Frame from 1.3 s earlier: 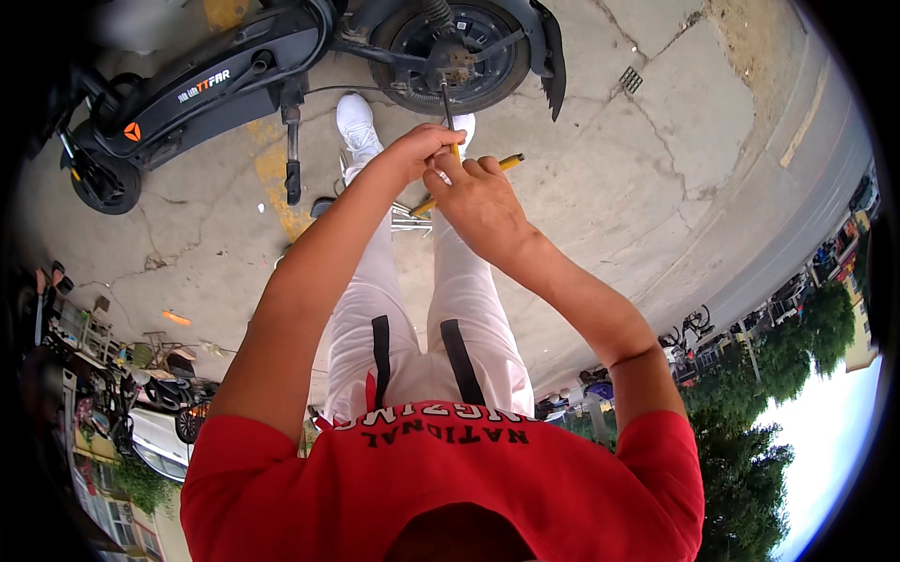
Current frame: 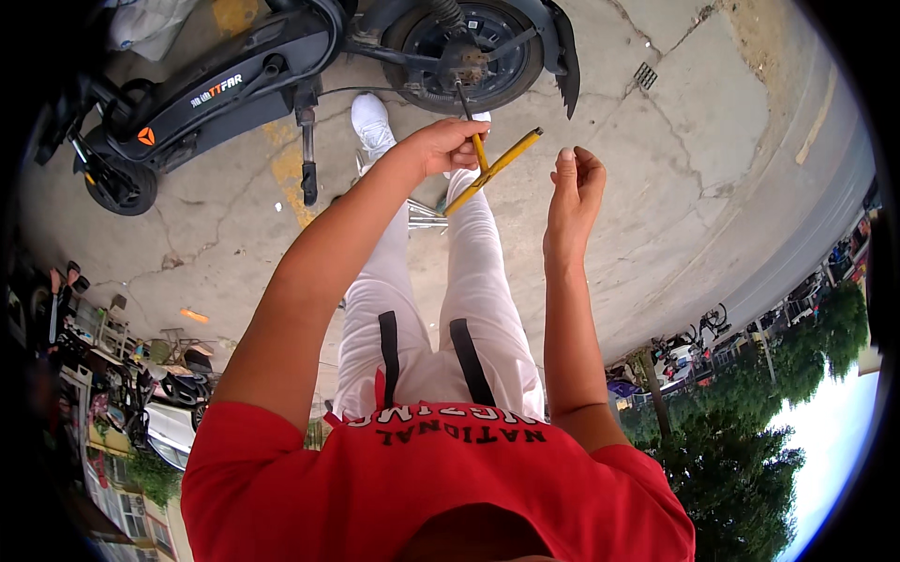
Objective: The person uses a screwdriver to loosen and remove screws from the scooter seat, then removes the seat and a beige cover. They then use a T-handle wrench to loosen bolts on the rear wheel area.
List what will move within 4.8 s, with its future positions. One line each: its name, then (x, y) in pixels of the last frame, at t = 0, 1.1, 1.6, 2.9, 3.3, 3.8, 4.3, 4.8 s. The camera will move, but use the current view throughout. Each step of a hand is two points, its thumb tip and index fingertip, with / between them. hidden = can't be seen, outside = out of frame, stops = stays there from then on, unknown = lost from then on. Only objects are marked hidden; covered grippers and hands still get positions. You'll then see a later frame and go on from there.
yellow T-handle wrench: (480, 152) (479, 157) (501, 161) (495, 153) (480, 154) (483, 170) (472, 171) (490, 194)
left hand: (488, 125)/(485, 139) (485, 142)/(482, 151) (499, 137)/(489, 147) (498, 130)/(489, 143) (485, 105)/(485, 116) (454, 73)/(469, 82) (448, 73)/(463, 77) (454, 89)/(463, 92)
right hand: (564, 151)/(564, 145) (475, 179)/(477, 160) (547, 178)/(550, 152) (506, 242)/(521, 249) (490, 198)/(485, 172) (493, 153)/(484, 160) (469, 149)/(471, 161) (479, 196)/(487, 204)

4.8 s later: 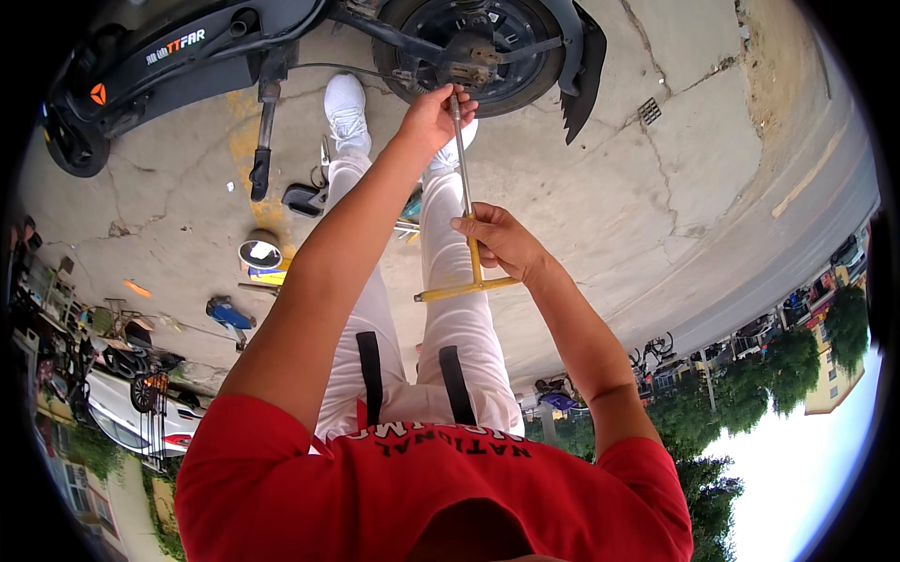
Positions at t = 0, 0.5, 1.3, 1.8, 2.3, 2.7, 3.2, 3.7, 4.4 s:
yellow T-handle wrench: (468, 218) (442, 201) (422, 180) (408, 179) (396, 168) (394, 157) (389, 160) (390, 160) (409, 168)
left hand: (449, 86)/(458, 90) (302, 181)/(308, 184) (417, 119)/(425, 118) (414, 116)/(421, 120) (390, 140)/(423, 154) (374, 142)/(384, 140) (356, 213)/(356, 205) (360, 213)/(355, 213) (444, 216)/(423, 184)
right hand: (457, 221)/(465, 232) (443, 221)/(450, 244) (420, 194)/(413, 216) (406, 192)/(394, 210) (389, 180)/(380, 197) (394, 167)/(377, 194) (384, 175)/(378, 200) (381, 190)/(391, 200) (458, 212)/(406, 189)

